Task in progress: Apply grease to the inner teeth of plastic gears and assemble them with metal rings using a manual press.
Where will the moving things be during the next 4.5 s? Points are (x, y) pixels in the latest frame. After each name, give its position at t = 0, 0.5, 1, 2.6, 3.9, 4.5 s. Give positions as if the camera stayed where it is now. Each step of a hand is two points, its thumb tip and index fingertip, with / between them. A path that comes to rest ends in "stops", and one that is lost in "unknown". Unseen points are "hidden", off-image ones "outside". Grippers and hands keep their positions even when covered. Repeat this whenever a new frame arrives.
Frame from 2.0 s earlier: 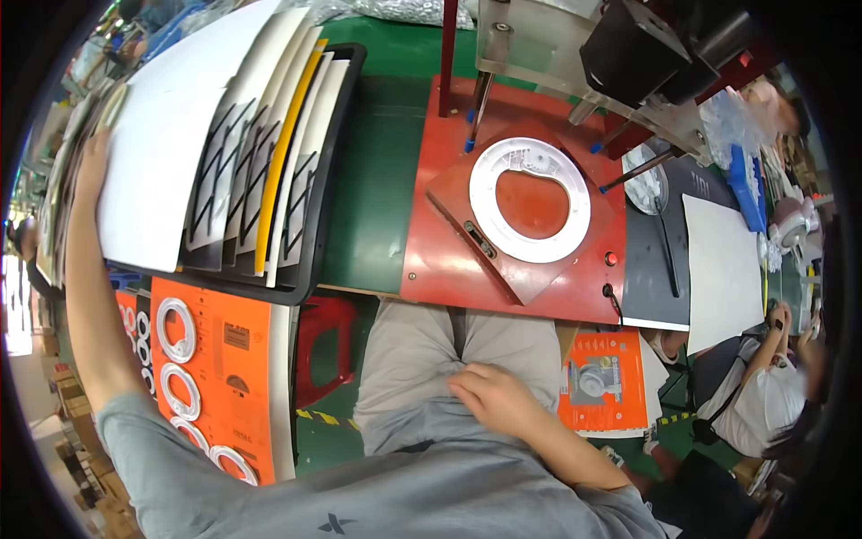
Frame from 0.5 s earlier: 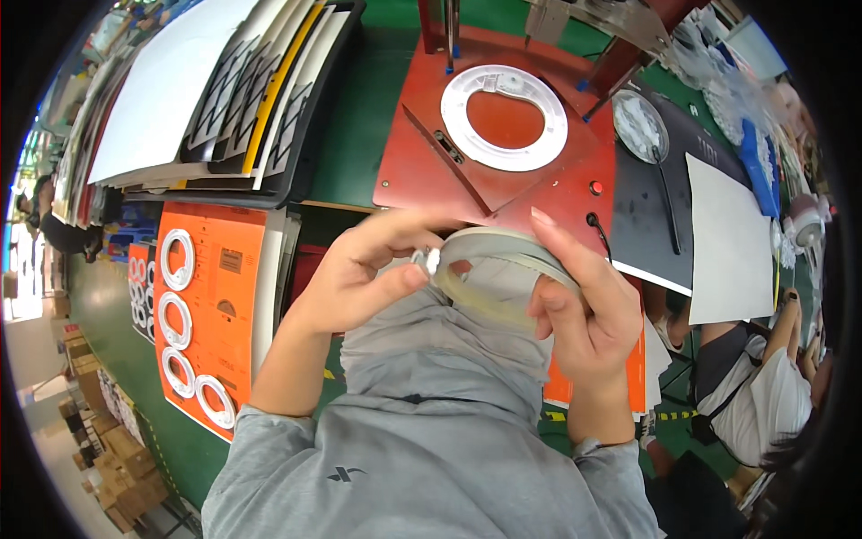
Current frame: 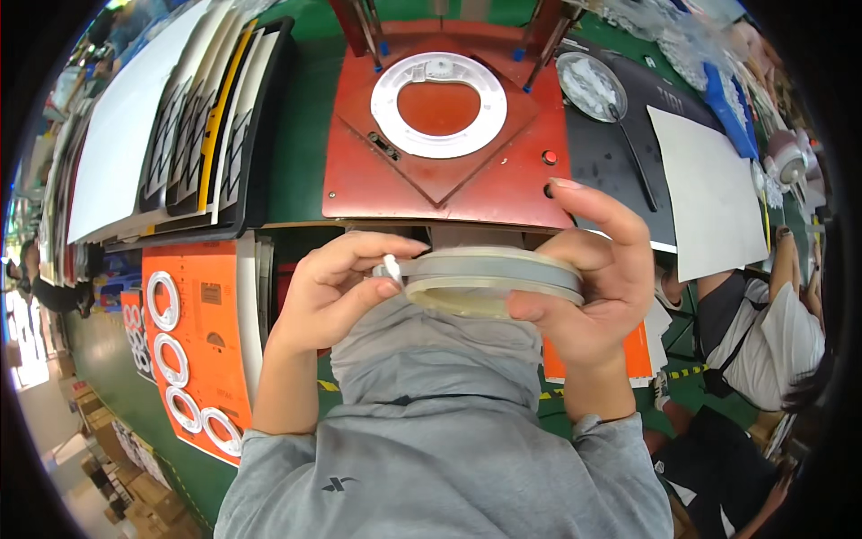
cream toothed gear ring with clasp: (490, 280) (515, 271) (491, 244) (512, 287) (425, 293) (449, 184)
black grease brush: (633, 156) (633, 156) (633, 156) (559, 228) (641, 143) (615, 131)
left hand: (394, 283)/(408, 248) (433, 299)/(446, 261) (432, 270)/(441, 230) (400, 245)/(425, 208) (347, 272)/(349, 236) (369, 190)/(360, 169)
right hand: (488, 305)/(556, 179) (522, 302)/(600, 204) (628, 166)/(622, 147) (622, 248)/(617, 217) (655, 178)/(654, 166) (622, 168)/(626, 152)

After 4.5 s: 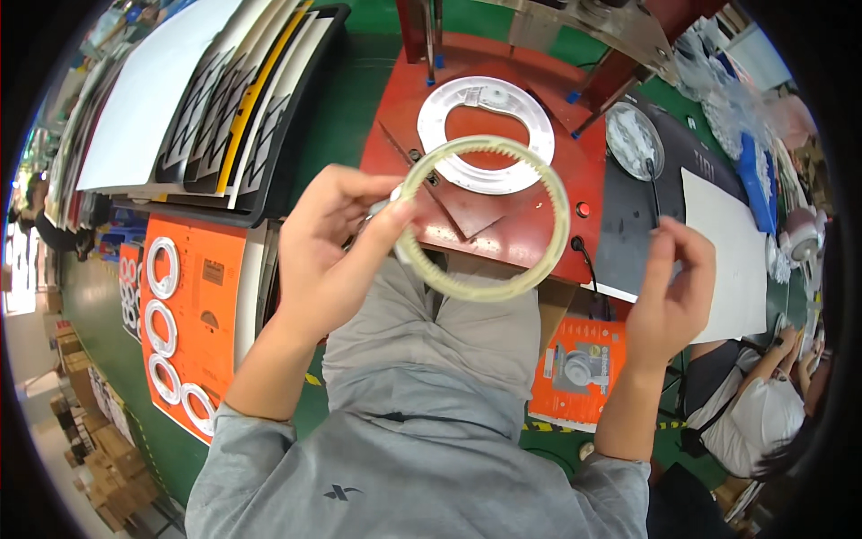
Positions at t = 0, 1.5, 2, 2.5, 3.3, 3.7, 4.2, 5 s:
cream toothed gear ring with clasp: (482, 217) (514, 116) (534, 104) (510, 107) (501, 109) (499, 107) (489, 110) (496, 114)
left hand: (404, 210)/(398, 186) (516, 167)/(503, 117) (567, 146)/(543, 110) (512, 145)/(503, 111) (385, 170)/(375, 135) (430, 159)/(436, 131) (452, 167)/(459, 152) (433, 168)/(439, 158)

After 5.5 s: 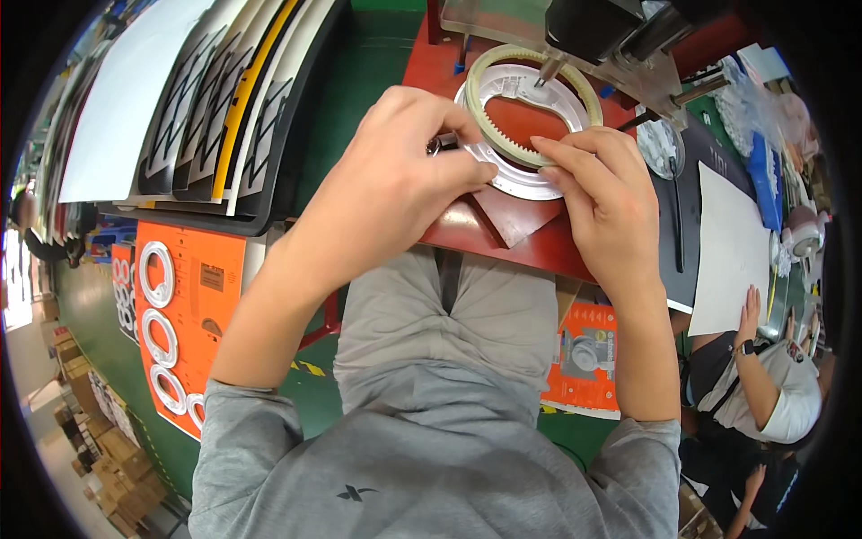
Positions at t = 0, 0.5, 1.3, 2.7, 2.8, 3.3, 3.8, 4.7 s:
cream toothed gear ring with clasp: (533, 106) (544, 116) (536, 127) (526, 131) (527, 131) (520, 129) (485, 150) (527, 208)
white ring housing: (523, 132) (523, 132) (523, 132) (518, 136) (522, 134) (523, 131) (483, 155) (528, 210)
left hand: (464, 189)/(480, 170) (469, 199)/(489, 162) (484, 120)/(477, 91) (490, 110)/(484, 88) (489, 112)/(473, 76) (484, 112)/(455, 86) (444, 196)/(444, 183) (516, 290)/(515, 264)
right hand: (554, 173)/(546, 146) (552, 185)/(546, 160) (529, 188)/(525, 165) (543, 126)/(574, 83) (707, 164)/(741, 137) unknown

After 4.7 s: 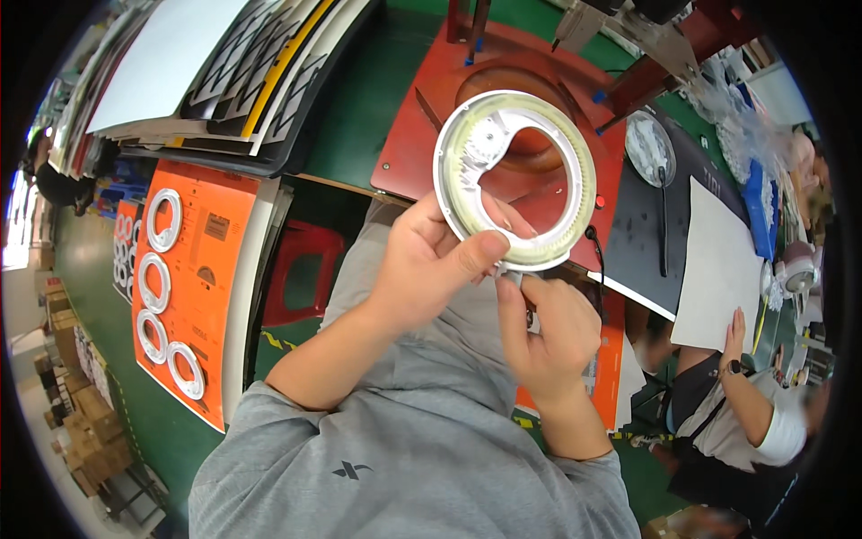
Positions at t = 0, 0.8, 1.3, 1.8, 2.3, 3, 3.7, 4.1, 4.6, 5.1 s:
cream toothed gear ring with clasp: (515, 181) (722, 275) hidden hidden hidden hidden hidden hidden hidden hidden
white ring housing: (515, 181) (722, 275) hidden hidden hidden hidden hidden hidden hidden hidden
white ring housing: (163, 220) (163, 220) (163, 220) (167, 219) (286, 282) (526, 114) stops
torn white paper sheet: (159, 61) (159, 61) (159, 61) (159, 61) (159, 61) (183, 25) (197, 151) (285, 148) (407, 209) (596, 382)
left hand: (495, 237)/(498, 220) (528, 335)/(542, 319) (309, 230)/(313, 224) (188, 223)/(176, 201) (259, 287)/(253, 251) (174, 102)/(175, 86) (278, 339)/(263, 314) (129, 247)/(136, 223) (182, 290)/(182, 235) (511, 433)/(516, 415)
right hand: (496, 287)/(517, 287) (727, 306)/(719, 296) (737, 268)/(729, 261) (583, 304)/(577, 299) (401, 332)/(397, 257) (536, 178)/(530, 134) (353, 123)/(338, 122) (393, 227)/(379, 168) (513, 305)/(483, 284) (591, 471)/(590, 464)

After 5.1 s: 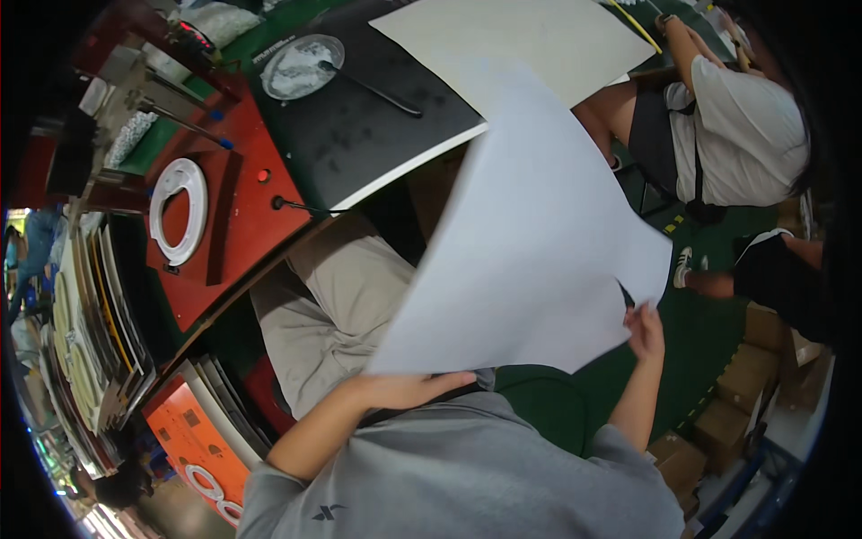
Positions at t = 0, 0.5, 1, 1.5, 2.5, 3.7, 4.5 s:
black grease brush: (372, 90) (372, 90) (372, 90) (372, 90) (372, 90) (372, 90) (388, 80)
torn white paper sheet: (525, 249) (549, 268) (502, 241) stops
cream toothed gear ring with clasp: hidden hidden (85, 401) (89, 385) (270, 399) (270, 309) (244, 265)
left hand: (467, 380)/(466, 358) (398, 312)/(400, 293) (239, 406)/(237, 383) (100, 354)/(87, 350) (262, 371)/(280, 390) (275, 347)/(264, 316) (244, 316)/(227, 290)
right hand: (644, 306)/(638, 301) (617, 292)/(607, 289) (556, 257)/(562, 261) (512, 225)/(510, 219) (294, 428)/(285, 404) (303, 233)/(325, 299) (394, 95)/(406, 82)

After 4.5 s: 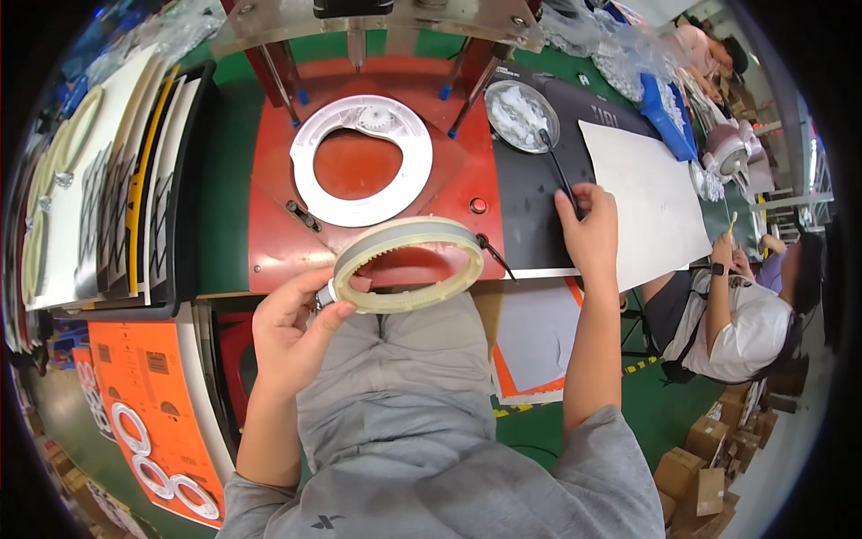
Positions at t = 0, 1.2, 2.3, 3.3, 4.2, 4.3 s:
black grease brush: (560, 172) (593, 222) (524, 345) (557, 167) (554, 197) (554, 197)
cream toothed gear ring with clasp: (408, 265) (421, 356) (409, 401) (347, 330) (366, 142) (370, 139)
left hand: (348, 308)/(342, 268) (312, 329)/(325, 288) (363, 395)/(349, 377) (265, 338)/(261, 300) (320, 160)/(304, 161) (318, 161)/(301, 157)
right hand: (566, 192)/(577, 188) (618, 256)/(600, 240) (617, 391)/(611, 356) (573, 196)/(575, 183) (382, 200)/(384, 180) (389, 197)/(391, 177)

